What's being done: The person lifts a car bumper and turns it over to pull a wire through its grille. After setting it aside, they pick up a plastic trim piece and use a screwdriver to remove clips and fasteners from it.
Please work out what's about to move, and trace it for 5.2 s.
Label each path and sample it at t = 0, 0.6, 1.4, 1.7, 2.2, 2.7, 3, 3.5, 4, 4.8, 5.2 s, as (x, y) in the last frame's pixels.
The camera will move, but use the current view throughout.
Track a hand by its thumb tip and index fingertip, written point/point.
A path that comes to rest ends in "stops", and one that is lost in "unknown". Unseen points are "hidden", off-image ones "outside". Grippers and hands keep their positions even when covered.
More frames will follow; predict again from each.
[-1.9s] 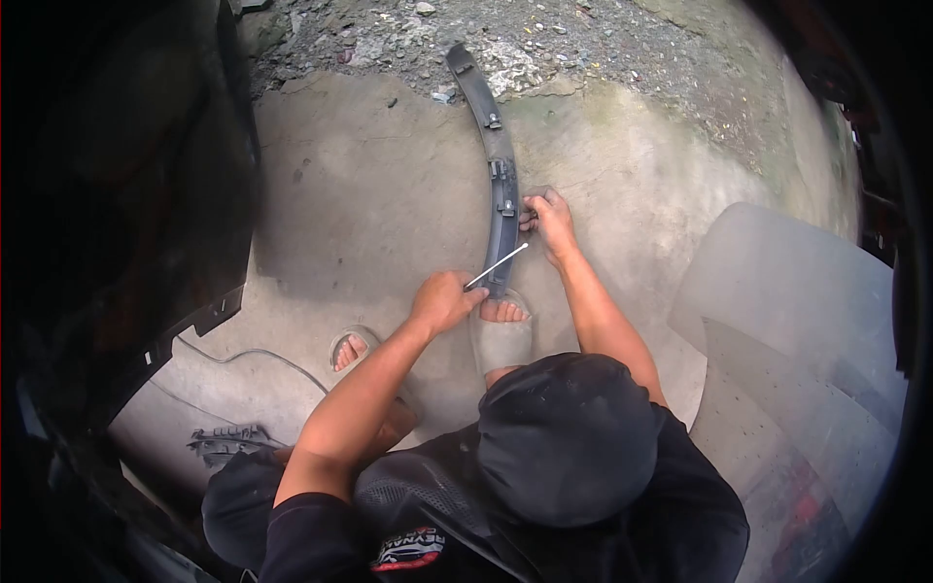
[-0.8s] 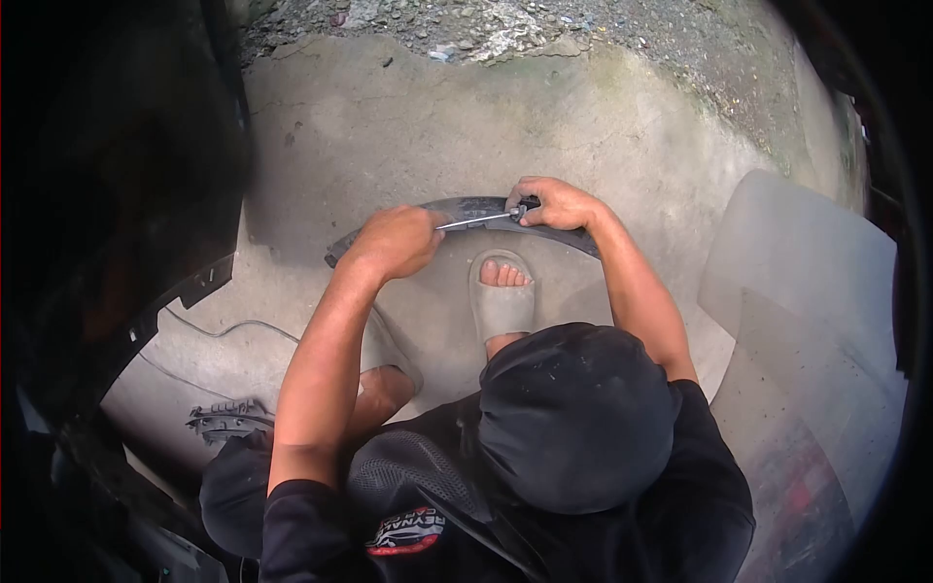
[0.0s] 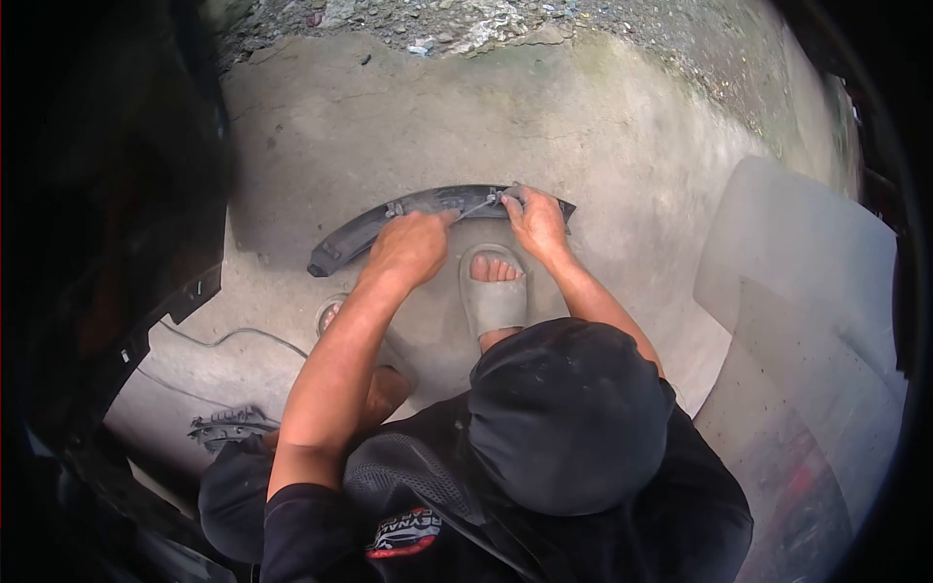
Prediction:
curved black plastic trim piece: (440, 203) (437, 201) (436, 196) (432, 195) (434, 196) (438, 196) (435, 196) (440, 196) (438, 180) (427, 179) (429, 177)
red-handled screwdriver: (450, 220) (455, 219) (456, 207) (457, 196) (453, 195) (445, 201) (459, 199) (449, 202) (358, 194) (345, 211) (343, 206)
small white trim clip: (491, 197) (491, 195) (491, 189) (491, 189) (491, 192) (491, 190) (492, 191) (495, 187) (520, 187) hidden hidden
small white trim clip: (391, 213) (391, 211) (389, 204) (390, 197) hidden hidden hidden hidden (396, 174) stops
left hand: (441, 231)/(448, 217) (444, 229)/(454, 212) (442, 214)/(457, 203) (442, 199)/(458, 193) (429, 201)/(439, 201) (438, 202)/(458, 195) (444, 203)/(459, 195) (443, 204)/(453, 197) (352, 197)/(359, 187) (338, 215)/(345, 206) (342, 211)/(348, 199)
right hand: (507, 199)/(514, 194) (502, 197)/(507, 184) (503, 192)/(505, 183) (503, 190)/(506, 172) (503, 192)/(509, 182) (504, 192)/(509, 182) (504, 190)/(505, 183) (502, 194)/(505, 183) (529, 188)/(528, 184) (409, 181)/(413, 170) (409, 182)/(411, 168)

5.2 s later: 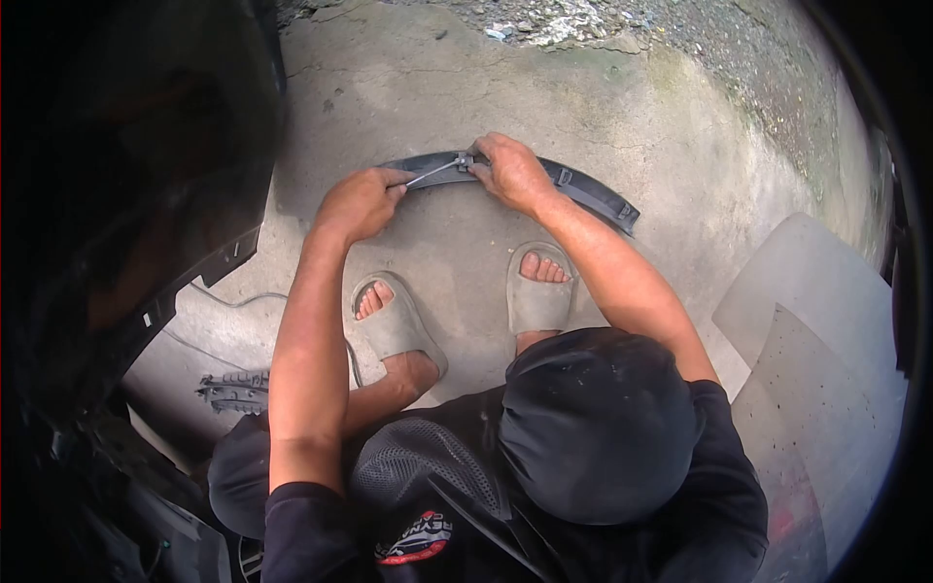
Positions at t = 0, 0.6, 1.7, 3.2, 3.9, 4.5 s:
red-handled screwdriver: (405, 184) (408, 180) (414, 171) (422, 161) (357, 203) (361, 213)
left hand: (404, 189)/(411, 177) (403, 185)/(411, 175) (397, 176)/(416, 167) (401, 168)/(413, 166) (448, 162)/(448, 155) (451, 170)/(454, 172)

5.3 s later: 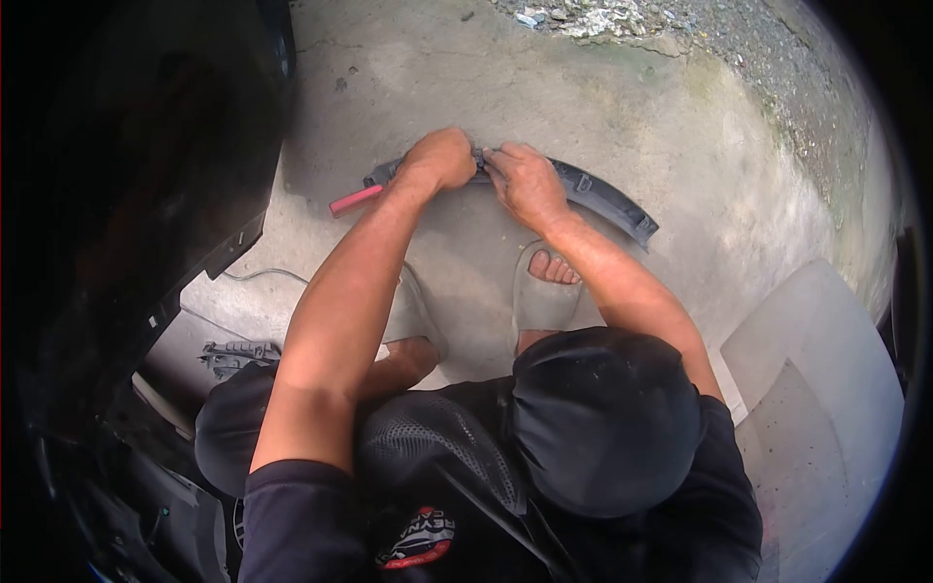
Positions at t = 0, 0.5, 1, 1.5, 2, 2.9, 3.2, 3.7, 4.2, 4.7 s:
curved black plastic trim piece: (516, 171) (520, 170) (511, 170) (519, 168) (522, 175) (626, 180) (648, 192) (673, 79) (615, 85) (558, 101)
red-handled screwdriver: (378, 189) (345, 213) (285, 240) hidden hidden (311, 261) stops
small white trim clip: (477, 153) (449, 149) (372, 165) (360, 148) (345, 228) hidden hidden hidden hidden hidden
left hand: (462, 159)/(459, 155) (453, 154)/(453, 154) (369, 164)/(367, 162) (359, 155)/(361, 158) (341, 225)/(327, 220) (585, 198)/(594, 180) (581, 160)/(579, 149) (568, 185)/(526, 142) (533, 166)/(498, 146) (507, 175)/(471, 169)
right hand: (491, 170)/(489, 159) (501, 168)/(503, 156) (505, 169)/(502, 156) (512, 169)/(515, 156) (543, 149)/(550, 149) (656, 215)/(652, 212) (619, 289)/(603, 282) (570, 287)/(563, 288) (558, 285)/(553, 290) (561, 267)/(554, 271)

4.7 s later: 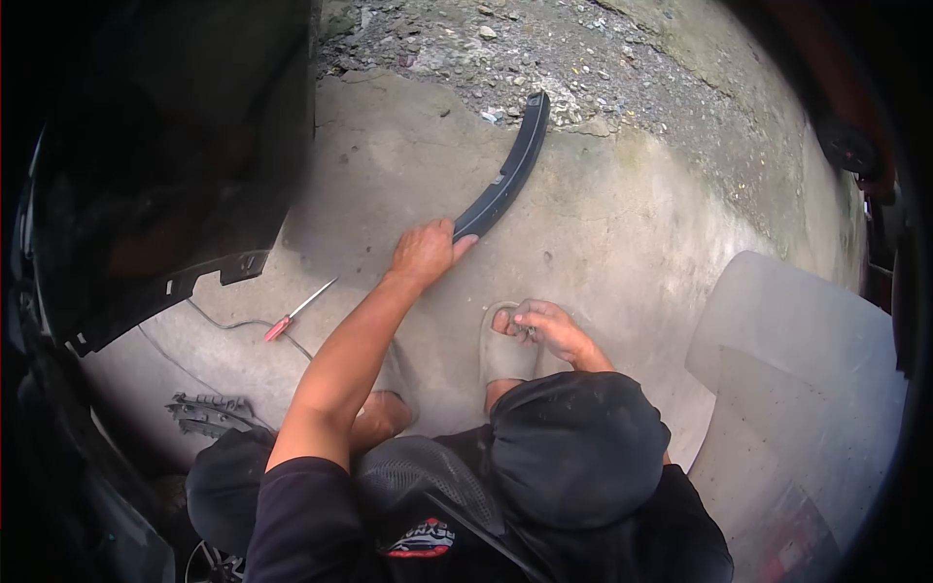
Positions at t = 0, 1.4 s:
curved black plastic trim piece: (512, 178) (455, 184)
left hand: (472, 238)/(443, 236) (447, 236)/(443, 221)

